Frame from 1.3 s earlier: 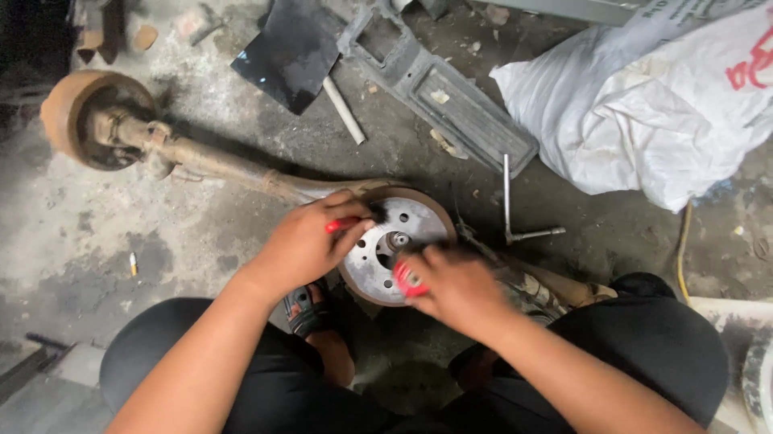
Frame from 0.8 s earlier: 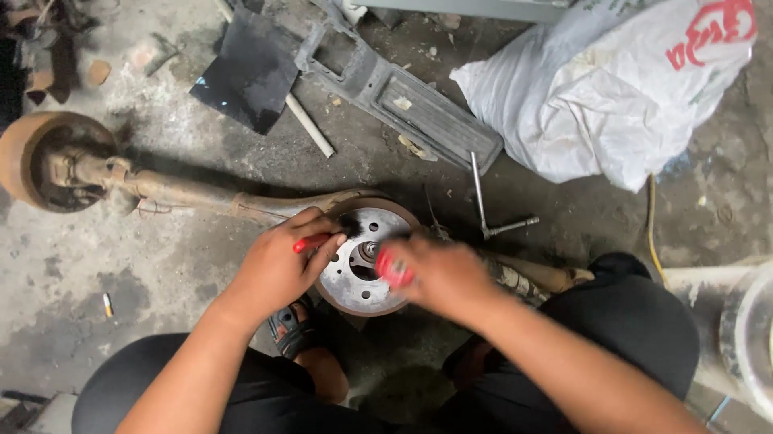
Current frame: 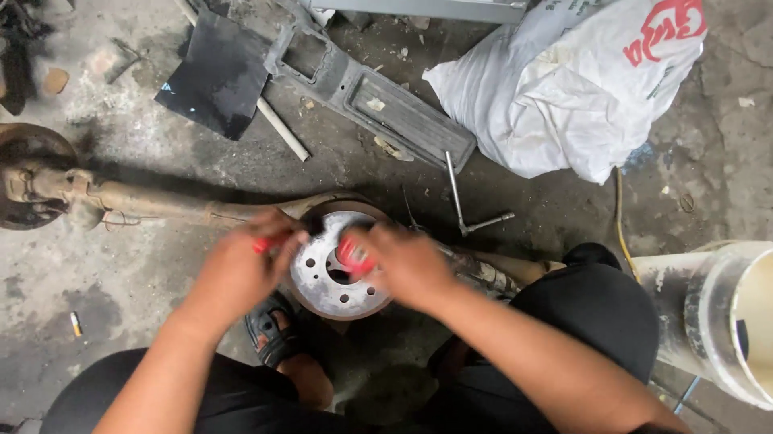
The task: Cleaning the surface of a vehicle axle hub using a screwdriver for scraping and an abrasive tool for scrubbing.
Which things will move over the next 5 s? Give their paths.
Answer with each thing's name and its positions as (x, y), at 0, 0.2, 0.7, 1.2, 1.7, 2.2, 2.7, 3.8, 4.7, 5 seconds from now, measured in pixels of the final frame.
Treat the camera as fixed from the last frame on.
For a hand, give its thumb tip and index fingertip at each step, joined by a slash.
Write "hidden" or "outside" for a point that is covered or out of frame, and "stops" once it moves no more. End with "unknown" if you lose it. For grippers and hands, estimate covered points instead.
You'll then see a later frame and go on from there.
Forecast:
red-handled screwdriver: (271, 242) (274, 245) (277, 242) (254, 240) (238, 229) (239, 224) (289, 242) (277, 241) (285, 218) (276, 219)
red wire cup brush: (355, 251) (370, 232) (342, 276) (353, 242) (339, 219) (302, 288) (342, 248) (373, 280) (325, 280) (347, 242)
left hand: (306, 242)/(305, 242) (302, 246)/(300, 239) (294, 239)/(292, 239) (271, 239)/(270, 232) (256, 229)/(256, 222) (257, 223)/(256, 214) (301, 241)/(296, 222) (293, 247)/(283, 248) (298, 227)/(289, 227) (295, 226)/(284, 227)
right hand: (361, 278)/(349, 233) (366, 262)/(364, 216) (355, 294)/(335, 247) (355, 268)/(343, 221) (332, 256)/(331, 209) (308, 306)/(300, 262) (349, 271)/(352, 227) (378, 312)/(380, 273) (328, 311)/(314, 267) (348, 275)/(339, 227)

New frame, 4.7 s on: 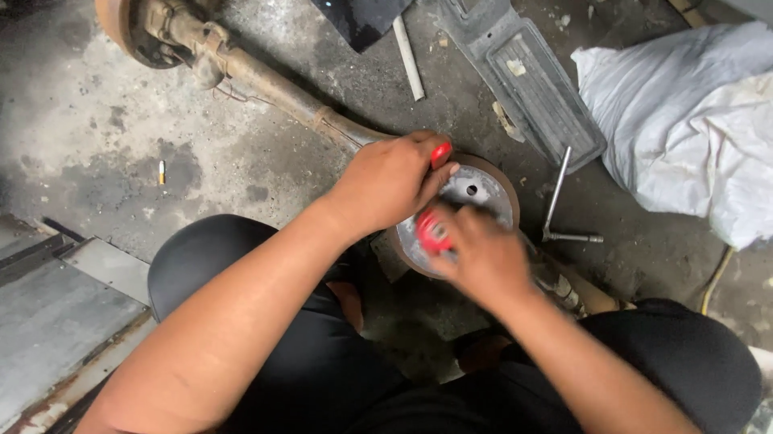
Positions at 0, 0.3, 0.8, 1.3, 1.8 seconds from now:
red-handled screwdriver: (441, 154) (431, 152) (432, 163) (430, 172) (450, 208)
red wire cup brush: (435, 231) (471, 202) (511, 202) (468, 240) (485, 256)
left hand: (453, 170)/(438, 165) (451, 168)/(433, 164) (451, 176)/(440, 166) (451, 185)/(444, 174) (475, 219)/(478, 216)
right hand: (424, 262)/(431, 214) (457, 236)/(471, 185) (486, 230)/(511, 184) (462, 264)/(475, 217) (473, 278)/(495, 235)

